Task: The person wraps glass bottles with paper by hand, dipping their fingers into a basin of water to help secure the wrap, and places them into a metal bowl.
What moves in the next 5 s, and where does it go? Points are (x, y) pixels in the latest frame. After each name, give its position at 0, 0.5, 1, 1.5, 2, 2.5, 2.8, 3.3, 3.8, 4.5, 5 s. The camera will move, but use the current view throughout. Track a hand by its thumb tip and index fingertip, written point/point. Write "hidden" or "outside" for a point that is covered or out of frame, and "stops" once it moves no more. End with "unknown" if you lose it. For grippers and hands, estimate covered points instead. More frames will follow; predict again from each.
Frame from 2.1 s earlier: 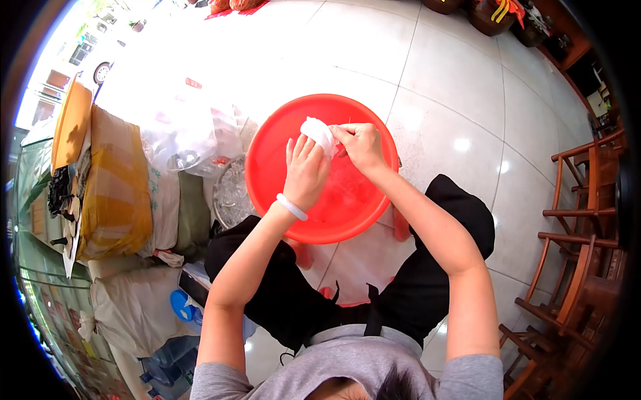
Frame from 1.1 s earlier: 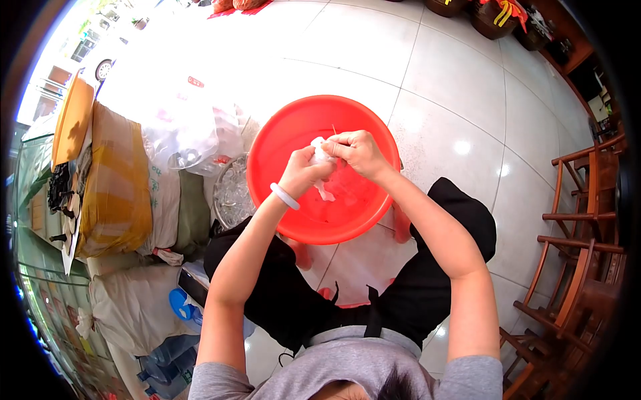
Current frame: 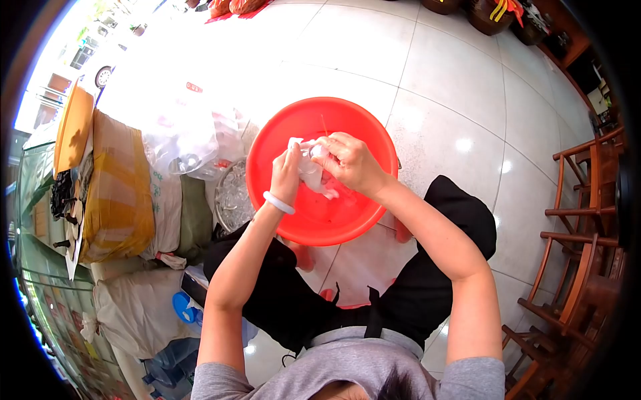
small clear glass bottle with white cap: (314, 150) (325, 134) (317, 146) (334, 147) (320, 153) (321, 163) (320, 173) (320, 153) (305, 160) (318, 135) (323, 156)
white paper wipe: (311, 167) (304, 158) (307, 155) (331, 154) (317, 156) (321, 166) (311, 164) (309, 166) (298, 173) (308, 175) (327, 166)
thin pick: (324, 124) (352, 114) (331, 118) (337, 124) (342, 129) (332, 134) (329, 135) (335, 125) (327, 137) (346, 112) (333, 128)
left hand: (294, 143)/(312, 149) (287, 140)/(308, 150) (272, 139)/(311, 135) (323, 175)/(332, 153) (321, 166)/(311, 141) (328, 171)/(323, 158) (311, 157)/(321, 164) (301, 150)/(326, 158) (282, 146)/(303, 154) (308, 159)/(309, 169) (330, 176)/(322, 164)
right hand: (318, 159)/(322, 146) (334, 128)/(337, 131) (323, 149)/(327, 136) (337, 132)/(338, 149) (324, 144)/(328, 152) (321, 153)/(325, 157) (326, 154)/(325, 159) (331, 134)/(328, 146) (315, 157)/(317, 160) (328, 137)/(332, 128) (326, 154)/(332, 161)

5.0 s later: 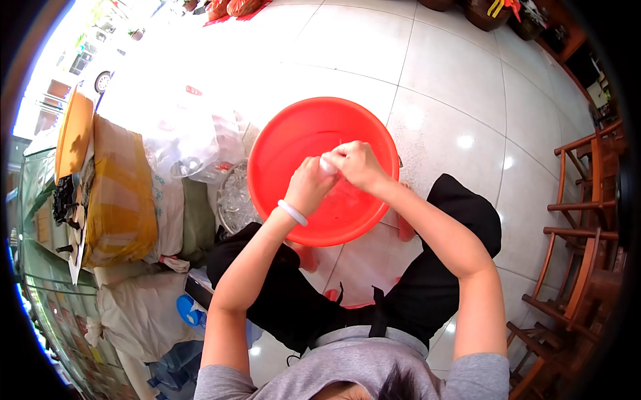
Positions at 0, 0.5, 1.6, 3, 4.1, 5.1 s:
small clear glass bottle with white cap: (324, 156) (329, 177) (326, 171) (316, 177) (315, 169) (315, 169)
white paper wipe: (327, 166) (315, 191) (327, 176) (310, 191) (313, 172) (310, 175)
thin pick: (333, 127) (321, 143) (339, 136) hidden (325, 140) (326, 147)
left hand: (331, 176)/(323, 165) (315, 162)/(335, 171) (322, 167)/(330, 156) (304, 160)/(314, 164) (314, 169)/(320, 155) (310, 169)/(307, 160)
right hand: (326, 153)/(333, 161) (322, 159)/(318, 166) (323, 154)/(335, 164) (326, 183)/(322, 169) (328, 174)/(326, 163) (325, 177)/(326, 172)

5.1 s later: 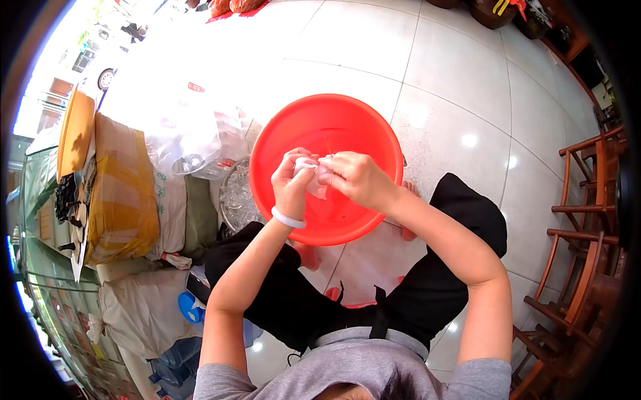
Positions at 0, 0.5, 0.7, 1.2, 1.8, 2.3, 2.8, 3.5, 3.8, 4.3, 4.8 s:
small clear glass bottle with white cap: (317, 168) (309, 167) (310, 165) (312, 169) (311, 168) (313, 176) (313, 176) (313, 181) (314, 170) (309, 178) (309, 152)
white paper wipe: (311, 174) (303, 170) (301, 170) (309, 177) (300, 169) (309, 181) (313, 181) (306, 173) (298, 174) (299, 174) (321, 185)
thin pick: (327, 146) (332, 152) (333, 147) (333, 147) (332, 147) (328, 153) (327, 156) (326, 161) (335, 145) (325, 154) (332, 146)
left hand: (311, 169)/(309, 159) (306, 170)/(297, 159) (306, 173)/(297, 162) (310, 167)/(301, 159) (307, 171)/(294, 158) (308, 169)/(297, 160) (312, 169)/(301, 161) (314, 173)/(303, 161) (280, 148)/(298, 148) (307, 172)/(309, 161) (324, 171)/(326, 181)
right hand: (326, 177)/(328, 171) (318, 180)/(325, 182) (319, 171)/(323, 173) (326, 180)/(321, 164) (323, 182)/(324, 174) (323, 187)/(319, 170) (327, 186)/(325, 171) (325, 192)/(325, 178) (326, 179)/(325, 161) (323, 181)/(316, 178) (333, 146)/(328, 161)

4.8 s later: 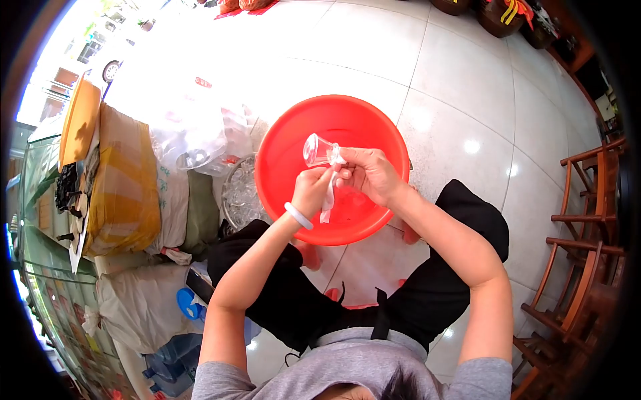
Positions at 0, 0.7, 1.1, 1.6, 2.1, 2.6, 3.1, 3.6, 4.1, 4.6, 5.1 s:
small clear glass bottle with white cap: (320, 151) (316, 160) (302, 158) (307, 179) (224, 189) (230, 184) (238, 177) hidden hidden hidden hidden
white paper wipe: (330, 185) (321, 186) (312, 182) (320, 195) (346, 205) (342, 206) (320, 190) (353, 158) (361, 159) (357, 153) (359, 158)
thin pick: (343, 146) (353, 136) (341, 142) (351, 162) (359, 178) (348, 174) (336, 170) (370, 141) stops
left hand: (332, 171)/(334, 181) (301, 149)/(325, 159) (287, 147)/(318, 154) (295, 168)/(317, 175) (226, 185)/(222, 185) (233, 186)/(225, 180) (244, 182)/(232, 177) (244, 136)/(242, 132) (334, 210)/(340, 204) (369, 201)/(366, 200) (345, 177)/(346, 184)
right hand: (345, 146)/(340, 161) (337, 156)/(342, 157) (326, 181)/(334, 151) (332, 174)/(330, 174) (360, 195)/(365, 195) (355, 206)/(359, 209) (339, 187)/(340, 187) (368, 156)/(371, 156) (373, 158)/(375, 157) (372, 156)/(374, 153) (373, 155)/(381, 156)

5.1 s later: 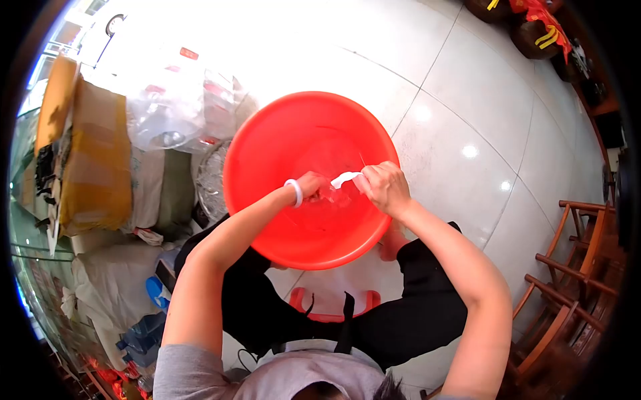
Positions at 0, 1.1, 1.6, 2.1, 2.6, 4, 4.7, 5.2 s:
white paper wipe: (345, 179) (287, 176) (287, 165) (331, 142) (306, 152) (302, 174) (284, 179) (316, 194)
small clear glass bottle: (333, 195) (290, 183) (294, 179) (329, 171) (296, 169) (292, 177) (286, 191) (305, 187)
thin pick: (363, 159) hidden (291, 148) (305, 140) (320, 133) hidden hidden hidden
left hand: (328, 187)/(327, 194) (298, 163)/(307, 181) (308, 159)/(312, 171) (313, 176)/(333, 170) (315, 176)/(297, 143) (294, 183)/(289, 156) (275, 159)/(283, 184) (311, 187)/(296, 177)
right hand: (362, 177)/(370, 181) (287, 178)/(289, 171) (298, 165)/(289, 170) (338, 130)/(315, 143) (316, 154)/(301, 155) (309, 164)/(307, 178) (293, 186)/(293, 173) (309, 176)/(317, 184)

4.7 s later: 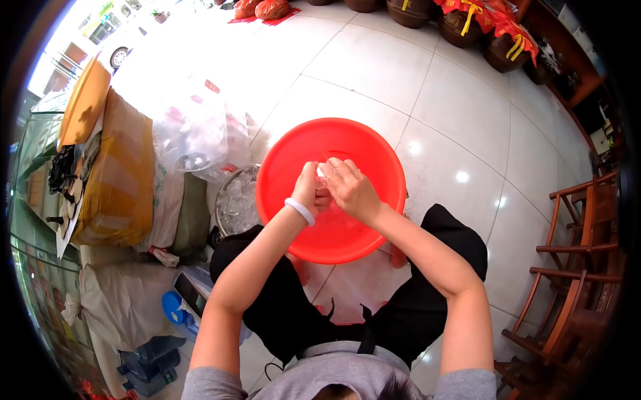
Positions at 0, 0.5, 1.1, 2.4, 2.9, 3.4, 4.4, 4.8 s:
white paper wipe: (322, 171) (342, 189) (348, 167) (340, 160) (354, 159) (351, 165) (355, 175) (346, 177)
small clear glass bottle: (322, 183) (334, 183) (332, 172) (339, 174) (343, 161) (343, 162) (346, 172) (342, 159)
left hand: (310, 161)/(318, 179) (339, 181)/(326, 176) (319, 160)/(327, 169) (332, 167)/(341, 184) (345, 169)/(340, 152) (343, 174)/(338, 153) (349, 182)/(348, 172) (330, 166)/(341, 162)
right hand: (329, 176)/(329, 166) (337, 174)/(342, 182) (351, 145)/(342, 165) (340, 155)/(335, 161) (365, 145)/(348, 148) (346, 147)/(330, 155) (344, 148)/(335, 158) (356, 149)/(347, 156)

